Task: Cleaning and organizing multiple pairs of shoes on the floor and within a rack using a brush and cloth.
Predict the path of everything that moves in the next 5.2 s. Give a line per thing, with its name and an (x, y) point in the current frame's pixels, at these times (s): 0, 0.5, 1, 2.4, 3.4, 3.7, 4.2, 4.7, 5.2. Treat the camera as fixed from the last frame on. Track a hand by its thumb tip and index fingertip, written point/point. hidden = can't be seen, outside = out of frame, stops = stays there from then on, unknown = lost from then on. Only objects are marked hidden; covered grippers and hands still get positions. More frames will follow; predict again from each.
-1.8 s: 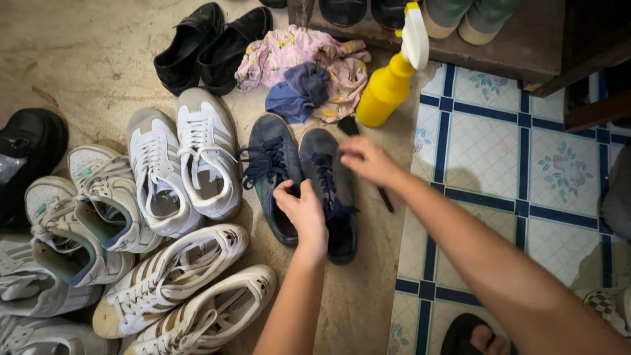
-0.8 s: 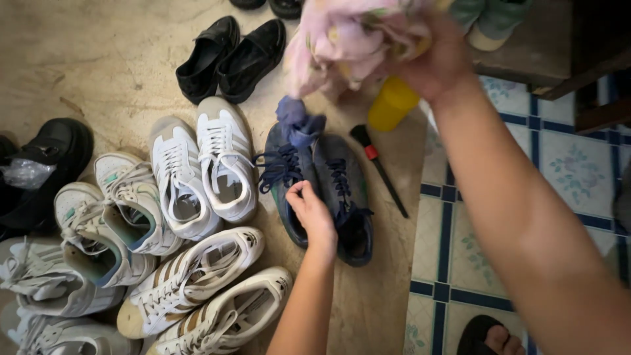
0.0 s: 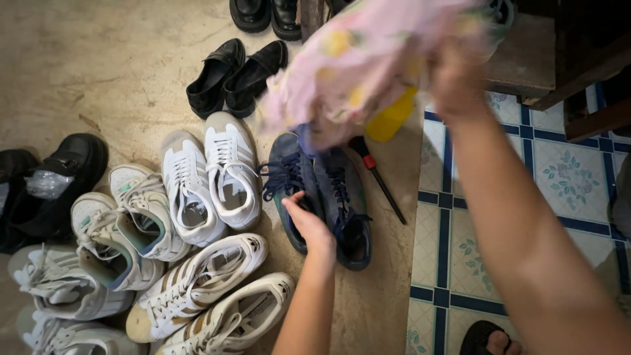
pink floral cloth: (355, 69) (311, 153) (312, 146) (349, 153) (380, 208) stops
navy sneaker: (290, 185) (283, 249) (285, 248) (286, 195) (298, 191) (298, 222) (563, 121) (520, 36) (478, 2)
navy sneaker: (344, 205) (344, 205) (344, 205) (344, 237) (341, 195) (362, 222) outside (581, 27) (520, 6)
left hand: (285, 199)/(304, 191) (256, 221)/(273, 198) (271, 217)/(297, 214) (335, 214)/(298, 188) (286, 219)/(269, 205) (274, 225)/(269, 207) (535, 134)/(521, 112) (511, 36)/(501, 18) outside
right hand: (449, 25)/(427, 40) (275, 212)/(273, 202) (275, 197)/(283, 161) (337, 191)/(346, 160) (332, 261)/(339, 246) (383, 261)/(380, 235) outside (588, 64)/(609, 37) (514, 14)/outside

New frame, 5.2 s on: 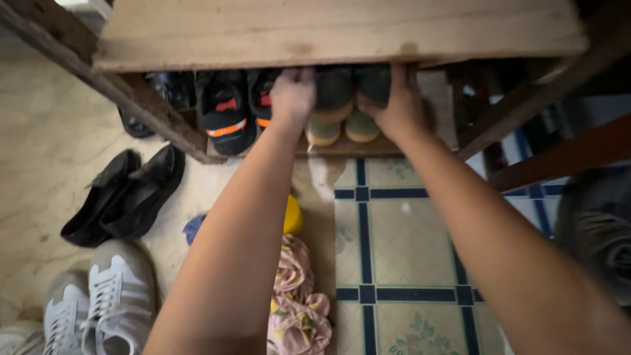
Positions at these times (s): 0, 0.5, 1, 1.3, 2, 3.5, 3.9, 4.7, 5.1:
navy sneaker: (331, 91) (331, 87) (316, 87) (307, 97) (316, 110) hidden hidden (299, 116) (299, 116)
navy sneaker: (375, 87) (379, 84) (367, 84) (354, 99) (361, 106) hidden hidden (349, 116) (349, 116)
lavender sneaker: hidden hidden hidden hidden hidden outside outside (581, 275) (187, 310)
left hand: (311, 64)/(302, 63) (342, 106)/(303, 69) (325, 115)/(287, 76) (314, 112)/(279, 85) (341, 145)/(291, 107) outside outside (540, 326)/(505, 265) (18, 341)/(83, 291)
right hand: (364, 102)/(398, 51) (358, 98)/(405, 67) (348, 105)/(392, 74) (342, 120)/(379, 84) (355, 143)/(400, 110) outside outside outside outside

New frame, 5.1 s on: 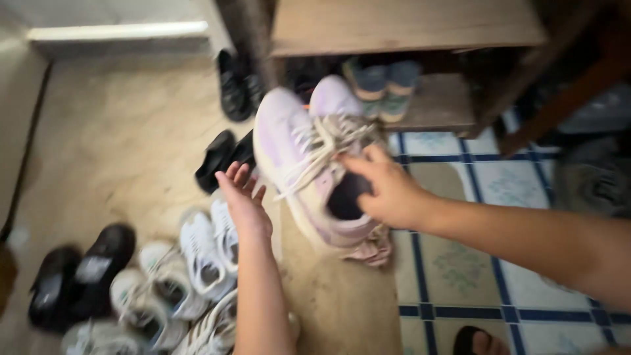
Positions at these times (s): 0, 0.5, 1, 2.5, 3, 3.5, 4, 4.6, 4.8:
lavender sneaker: (306, 168) (281, 241) (250, 193) hidden (228, 185) stops
lavender sneaker: (340, 113) (297, 204) (282, 171) hidden (262, 168) stops
checkered slip-on shoe: hidden hidden hidden (617, 259) (420, 184) (261, 207) (277, 247) (248, 262) (243, 265)
checkered slip-on shoe: hidden hidden hidden outside (449, 211) (304, 199) (301, 222) (285, 242) (284, 248)
left hand: (222, 173)/(243, 161) (237, 237)/(245, 238) (260, 226)/(241, 222) (538, 270)/(544, 264) (380, 238)/(384, 234) (281, 276)/(279, 276) (319, 289)/(316, 293) (293, 286)/(293, 296) (292, 278)/(278, 294)
right hand: (365, 196)/(338, 153) (301, 248)/(282, 231) (275, 208)/(263, 190) (571, 299)/(594, 318) (404, 230)/(413, 229) (294, 248)/(302, 241) (309, 274)/(314, 261) (290, 280)/(301, 281) (296, 281)/(302, 282)

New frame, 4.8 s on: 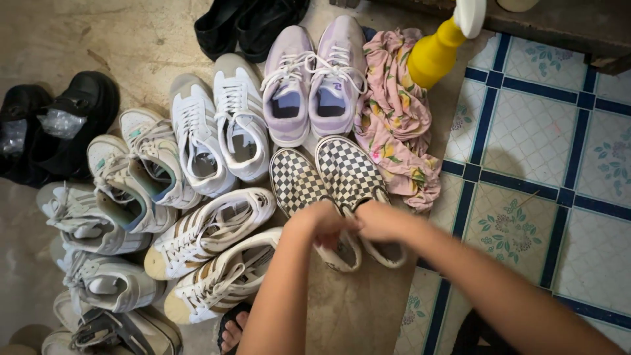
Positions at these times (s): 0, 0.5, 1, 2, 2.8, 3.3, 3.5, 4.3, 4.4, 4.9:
checkered slip-on shoe: (357, 189) (376, 183) stops
white sneaker with brown stripes: (209, 233) (209, 233) (203, 220) (385, 113) (618, 96) stops
white sneaker with brown stripes: (223, 279) (223, 279) (207, 276) (397, 193) (590, 157) stops
cream and gray boat shoe: (74, 343) (74, 343) (74, 343) (74, 343) (74, 343) (74, 343) (74, 343) outside outside outside
cream and gray boat shoe: (118, 323) (118, 323) (118, 323) (118, 323) (118, 323) (118, 323) (118, 323) (145, 346) (136, 351) (122, 227)
left hand: (362, 228)/(335, 236) (240, 167)/(226, 180) (176, 220)/(188, 237) (271, 85)/(287, 96) (410, 129)/(415, 118) (92, 239)/(92, 233) (101, 328)/(112, 332) outside outside (80, 264)/(49, 260)
right hand: (358, 227)/(363, 228) (261, 191)/(255, 175) (226, 235)/(223, 218) (440, 147)/(417, 119) (545, 56)/(566, 45) (56, 216)/(50, 212) outside (116, 327)/(109, 316) (103, 330)/(93, 320) (101, 157)/(64, 120)

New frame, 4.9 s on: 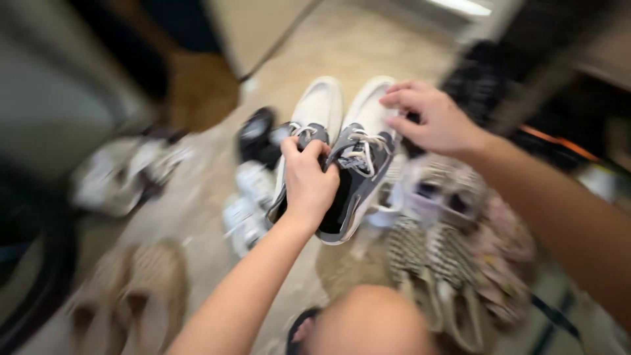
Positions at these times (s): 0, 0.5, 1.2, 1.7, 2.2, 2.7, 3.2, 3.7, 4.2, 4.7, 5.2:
pink floral cloth: (503, 251) (503, 251) (503, 251) (503, 251) (530, 172) (503, 205) (527, 187) stops
blue cloth: hidden hidden hidden hidden hidden (494, 152) (491, 156) (535, 161) (535, 235) (554, 232) (516, 216)
lavender sneaker: (461, 192) (461, 192) (461, 192) (461, 192) (461, 192) (461, 192) (464, 160) (458, 158) (490, 163) stops
white sneaker with brown stripes: outside outside (603, 260) outside outside stops
cream and gray boat shoe: (308, 138) (586, 227) (546, 234) (549, 245) (549, 245) (549, 245) (549, 245) (549, 245) (539, 286) (528, 260) (500, 247)
cream and gray boat shoe: (360, 158) (588, 284) (566, 270) (571, 268) stops
left hand: (332, 163)/(327, 153) (561, 260)/(563, 254) (549, 280)/(544, 267) (488, 247)/(484, 242) (463, 257)/(451, 223) (459, 211)/(462, 198) (448, 206)/(444, 190) (435, 203)/(429, 196) (494, 253)/(487, 242) (500, 290)/(483, 243) (469, 246)/(471, 229)
right hand: (390, 122)/(384, 103) (616, 247)/(609, 233) (609, 277)/(589, 258) (598, 280)/(583, 264) (450, 204)/(447, 192) (453, 221)/(456, 224) (470, 163)/(466, 168) (524, 171)/(515, 168) (494, 244)/(512, 231) (567, 222)/(582, 220) (498, 241)/(502, 231)

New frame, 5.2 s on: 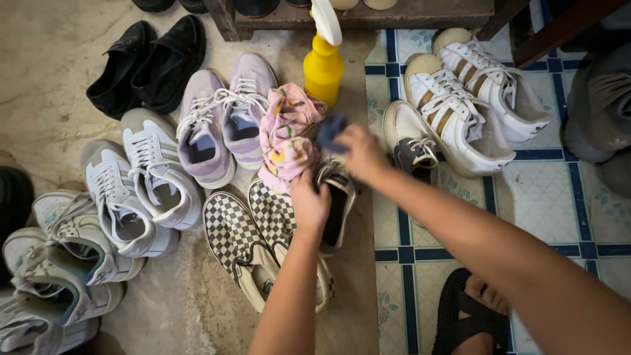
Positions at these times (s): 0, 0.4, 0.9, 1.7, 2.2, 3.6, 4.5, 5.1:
blue cloth: (333, 134) (368, 125) (329, 143) (376, 104) (302, 177) (323, 160) (397, 112) (457, 80)
cream and gray boat shoe: (335, 197) (342, 185) (337, 193) (342, 175) (315, 153) (203, 149) (357, 157) (374, 139)
left hand: (323, 184)/(313, 164) (333, 188)/(318, 173) (351, 177)/(348, 191) (322, 183)/(339, 167) (344, 159)/(343, 162) (223, 147)/(229, 141) (278, 131)/(292, 141) (304, 143)/(321, 139)
right hand: (346, 148)/(342, 134) (358, 119)/(358, 100) (351, 159)/(334, 153) (382, 102)/(371, 90) (319, 163)/(313, 161) (330, 133)/(317, 132) (400, 92)/(378, 92) (462, 63)/(456, 48)

